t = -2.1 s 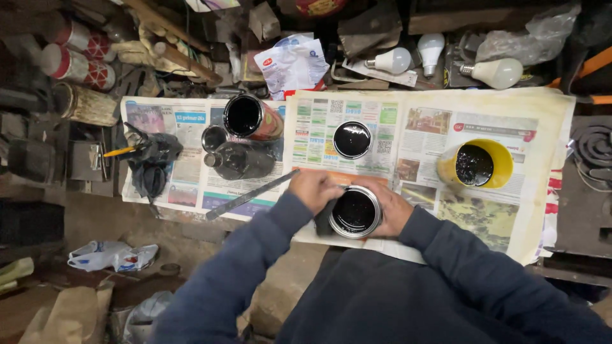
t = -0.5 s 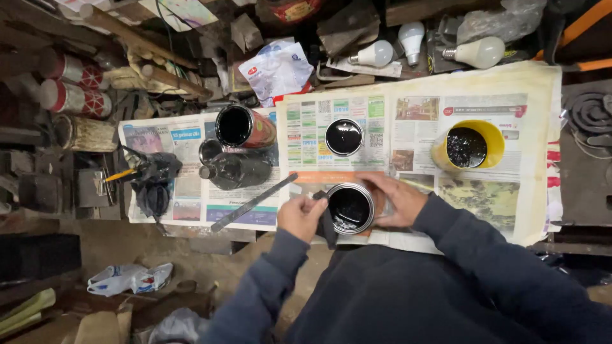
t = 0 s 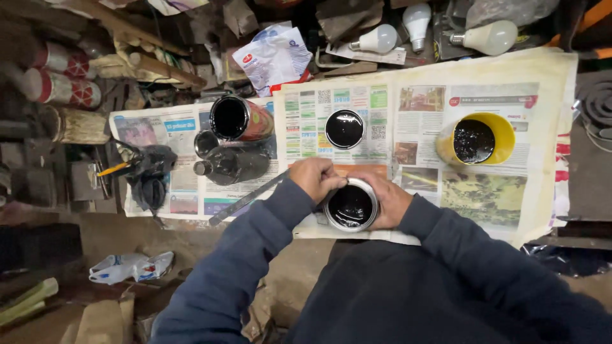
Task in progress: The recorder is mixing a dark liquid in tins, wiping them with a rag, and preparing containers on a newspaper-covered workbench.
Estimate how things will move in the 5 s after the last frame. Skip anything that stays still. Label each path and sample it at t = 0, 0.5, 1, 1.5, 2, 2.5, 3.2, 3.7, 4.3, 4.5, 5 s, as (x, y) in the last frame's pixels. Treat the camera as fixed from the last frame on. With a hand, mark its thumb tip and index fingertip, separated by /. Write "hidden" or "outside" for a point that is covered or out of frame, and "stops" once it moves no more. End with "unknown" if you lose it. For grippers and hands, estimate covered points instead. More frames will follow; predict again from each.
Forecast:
black wiping rag: (322, 205) (324, 204) (324, 193) (322, 187) (323, 186) (323, 188) (318, 208) (323, 217) (326, 227) (325, 224) (326, 208)
left hand: (344, 184)/(330, 182) (343, 186)/(327, 185) (335, 197)/(326, 195) (330, 200)/(327, 191) (334, 197)/(331, 190) (330, 195)/(325, 193) (336, 190)/(327, 189) (331, 199)/(321, 203) (328, 209)/(322, 216) (328, 204)/(319, 209) (347, 190)/(334, 185)

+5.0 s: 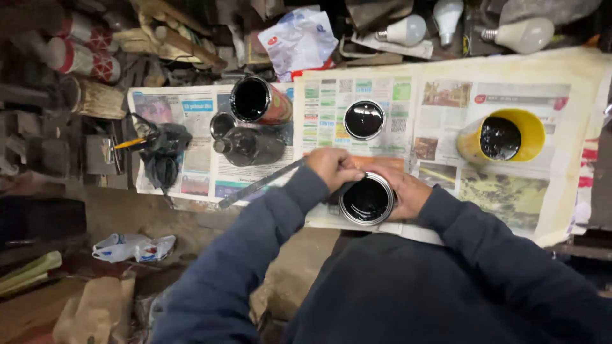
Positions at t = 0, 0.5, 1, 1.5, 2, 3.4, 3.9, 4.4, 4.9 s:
orange-labelled tin of black paint: (367, 199) (367, 194) (372, 197) (389, 193) (389, 189) (363, 161) (364, 167) (355, 164) (362, 162)
round metal tin lid: (364, 119) (364, 119) (364, 119) (364, 119) (364, 119) (349, 159) (360, 156) (363, 156) (374, 156)
black wiping rag: (338, 194) (336, 204) (381, 162) (307, 151) (309, 109) stops
left hand: (360, 175)/(347, 170) (342, 178)/(333, 182) (384, 176)/(379, 165) (299, 140)/(291, 140) (293, 131)/(296, 112) (353, 188)/(321, 154) (359, 187)/(333, 141) (333, 142)/(334, 139) (343, 146)/(339, 143)
right hand: (378, 219)/(367, 167) (373, 219)/(369, 164) (386, 221)/(371, 178) (395, 223)/(390, 163) (393, 216)/(394, 158) (368, 195)/(388, 131) (393, 203)/(403, 147) (353, 134)/(377, 131) (359, 139)/(386, 132)

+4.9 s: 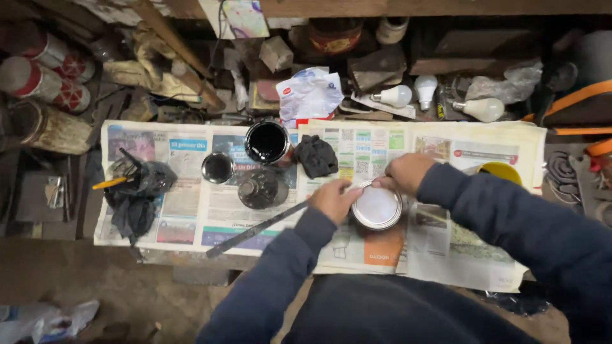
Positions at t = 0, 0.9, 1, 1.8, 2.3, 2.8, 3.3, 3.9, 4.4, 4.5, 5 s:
orange-labelled tin of black paint: (376, 211) (372, 224) (371, 222) (369, 231) (375, 225) (370, 226) (370, 226) (371, 224) (369, 230) (372, 228) (370, 223)
round metal tin lid: (377, 206) (373, 221) (372, 220) (370, 228) (375, 221) (370, 223) (369, 223) (371, 223) (368, 227) (371, 225) (370, 220)
left hand: (360, 195)/(351, 193) (358, 212)/(351, 218) (358, 211)/(348, 213) (356, 217)/(343, 225) (358, 209)/(343, 217) (354, 209)/(340, 223) (358, 207)/(343, 214) (355, 207)/(345, 219) (358, 208)/(345, 216) (356, 209)/(344, 214) (355, 203)/(345, 214)
right hand: (375, 189)/(395, 184) (360, 206)/(372, 193) (361, 204)/(369, 195) (359, 214)/(379, 199) (390, 210)/(405, 216) (361, 207)/(376, 192) (370, 207)/(392, 202) (361, 208)/(377, 190) (369, 209)/(389, 207) (382, 212)/(404, 220) (362, 201)/(376, 188)

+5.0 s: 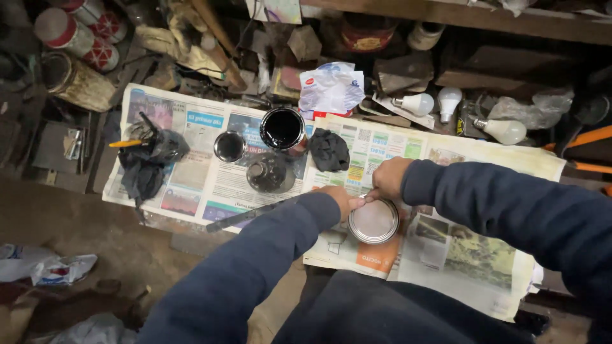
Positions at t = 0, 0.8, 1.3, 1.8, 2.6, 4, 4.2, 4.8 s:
orange-labelled tin of black paint: (373, 223) (376, 222) (371, 217) (364, 230) (338, 254) (178, 179) (183, 167) (183, 167)
round metal tin lid: (373, 220) (375, 219) (371, 213) (364, 220) (326, 245) (170, 170) stops
dark paint-stained bottle: (270, 173) (270, 173) (270, 173) (270, 173) (270, 173) (280, 169) (279, 171) (290, 222)
small dark bottle cap: (256, 171) (256, 171) (256, 171) (256, 171) (256, 171) hidden (267, 173) (294, 216)
left hand: (362, 200)/(349, 209) (367, 209)/(353, 212) (366, 206)/(350, 210) (350, 216)/(349, 226) (294, 277)/(286, 271) (195, 208)/(167, 178) (232, 220)/(206, 190) (321, 258)/(296, 209)
right hand: (369, 199)/(385, 190) (384, 211)/(405, 211) (368, 203)/(390, 190) (360, 192)/(377, 159) (352, 253)/(342, 192) (241, 194)/(285, 151) (255, 193)/(283, 155) (415, 262)/(433, 244)

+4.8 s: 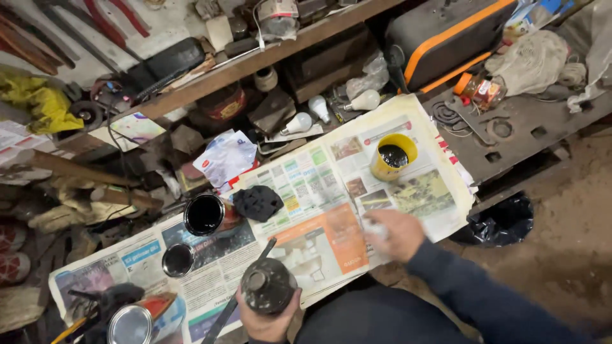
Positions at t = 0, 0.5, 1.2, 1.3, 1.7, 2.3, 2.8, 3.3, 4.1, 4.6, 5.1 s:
dark paint-stained bottle: (268, 287) (319, 246) (352, 227) (353, 217) (353, 201) (353, 193) (353, 194) (355, 193) (289, 207) (266, 227) (289, 214)
small dark bottle cap: (256, 280) (315, 247) (416, 191) (423, 197) (427, 234) (428, 232) (431, 232) (432, 232) (318, 201) (262, 214) (277, 215)
left hand: (299, 294)/(252, 273) (329, 265)/(303, 226) (376, 239)/(347, 196) (375, 230)/(343, 192) (377, 218)/(349, 187) (375, 210)/(345, 176) (374, 215)/(341, 176) (376, 210)/(346, 182) (309, 221)/(262, 203) (251, 286)/(241, 278) outside
right hand: (365, 237)/(367, 215) (353, 234)/(367, 222) (427, 199)/(412, 178) (434, 205)/(423, 184) (438, 241)/(426, 221) (438, 241)/(429, 220) (442, 242)/(431, 221) (442, 240)/(432, 221) (329, 208)/(313, 193) (282, 209)/(256, 206) (312, 208)/(311, 182)

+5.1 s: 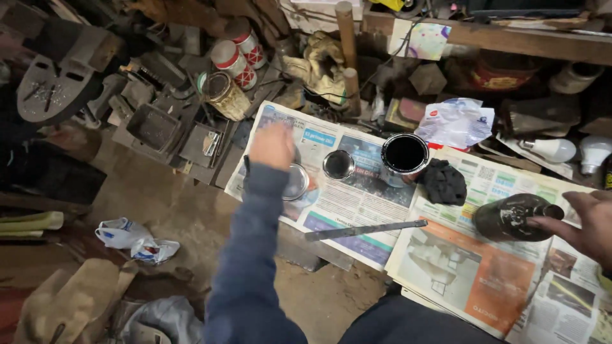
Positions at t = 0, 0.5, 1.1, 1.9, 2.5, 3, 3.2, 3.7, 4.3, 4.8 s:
thin black stirring stick: hidden hidden (256, 134) (255, 137) (300, 164) outside outside outside outside outside
left hand: (290, 134)/(286, 132) (280, 132)/(267, 129) (246, 120)/(238, 123) (236, 122)/(230, 126) (275, 176)/(282, 178) outside outside outside outside outside
right hand: (537, 226)/(565, 204) (572, 263)/(591, 243) (569, 264)/(569, 241) (559, 265)/(568, 242) (555, 308)/(572, 304) outside outside outside outside outside

